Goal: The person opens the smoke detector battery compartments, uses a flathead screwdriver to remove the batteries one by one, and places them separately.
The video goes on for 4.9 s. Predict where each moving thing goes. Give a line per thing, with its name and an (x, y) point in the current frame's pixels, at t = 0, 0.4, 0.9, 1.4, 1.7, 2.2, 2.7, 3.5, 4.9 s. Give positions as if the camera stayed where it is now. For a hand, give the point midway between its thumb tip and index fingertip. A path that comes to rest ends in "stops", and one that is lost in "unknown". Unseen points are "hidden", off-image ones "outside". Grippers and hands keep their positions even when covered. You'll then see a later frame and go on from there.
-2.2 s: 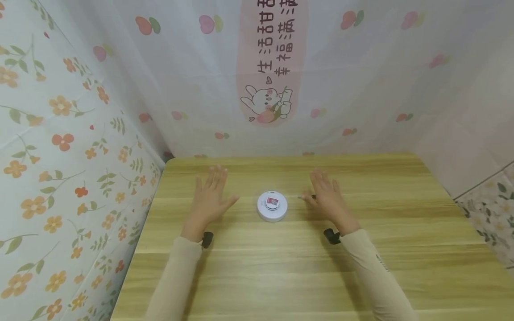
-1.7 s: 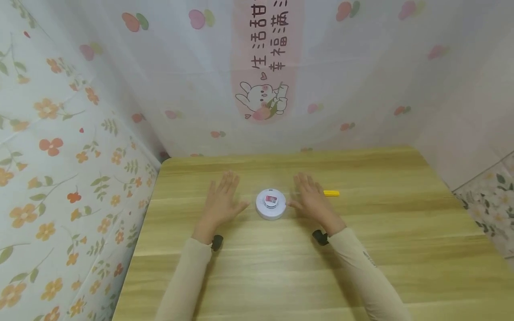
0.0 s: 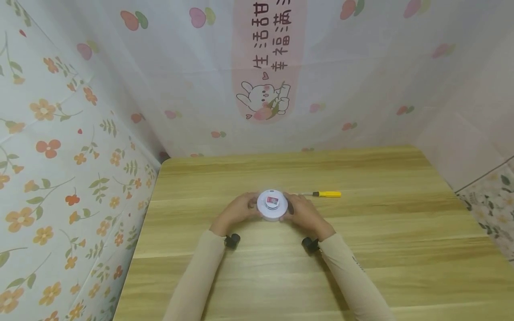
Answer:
left hand: (266, 205) (267, 206) (266, 207) (264, 206) (265, 206) (261, 202) (260, 203) (258, 208) (258, 215)

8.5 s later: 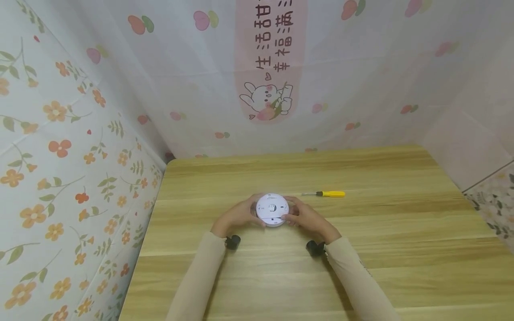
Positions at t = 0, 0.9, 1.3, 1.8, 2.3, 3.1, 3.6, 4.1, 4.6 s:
white mounting plate: (273, 208) (272, 207) (272, 208) (272, 208) (272, 206) (280, 205) (303, 206) (326, 203) (338, 207)
right hand: (285, 209) (278, 208) (275, 208) (275, 209) (275, 207) (284, 206) (307, 207) (331, 206) (344, 209)

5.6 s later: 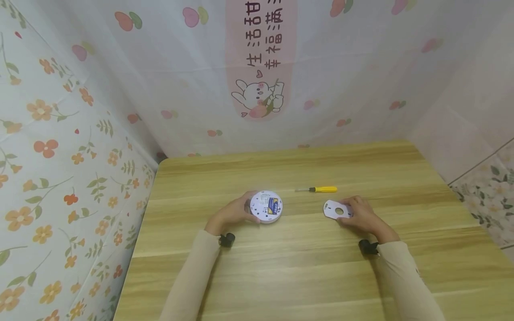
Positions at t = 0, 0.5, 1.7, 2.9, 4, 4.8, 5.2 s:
yellow-handled screwdriver: (318, 189) (318, 189) (318, 189) (317, 189) (318, 188) (304, 196) (297, 206)
right hand: (344, 212) (342, 212) (339, 196) (325, 191) (325, 190) (311, 199) (304, 210)

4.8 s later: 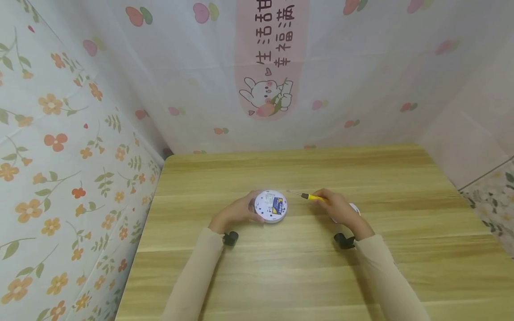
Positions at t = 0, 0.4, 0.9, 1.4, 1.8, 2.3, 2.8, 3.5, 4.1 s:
yellow-handled screwdriver: (310, 197) (303, 207) (300, 213) stops
right hand: (317, 200) (310, 211) (306, 215) (305, 216) (302, 213) (303, 215) stops

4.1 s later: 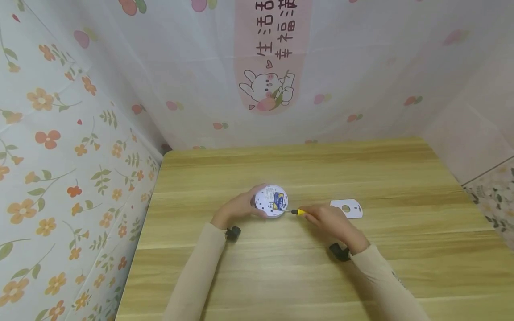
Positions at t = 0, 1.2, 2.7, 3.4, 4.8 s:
right hand: (305, 214) (303, 213) (300, 215) (300, 216) (297, 220)

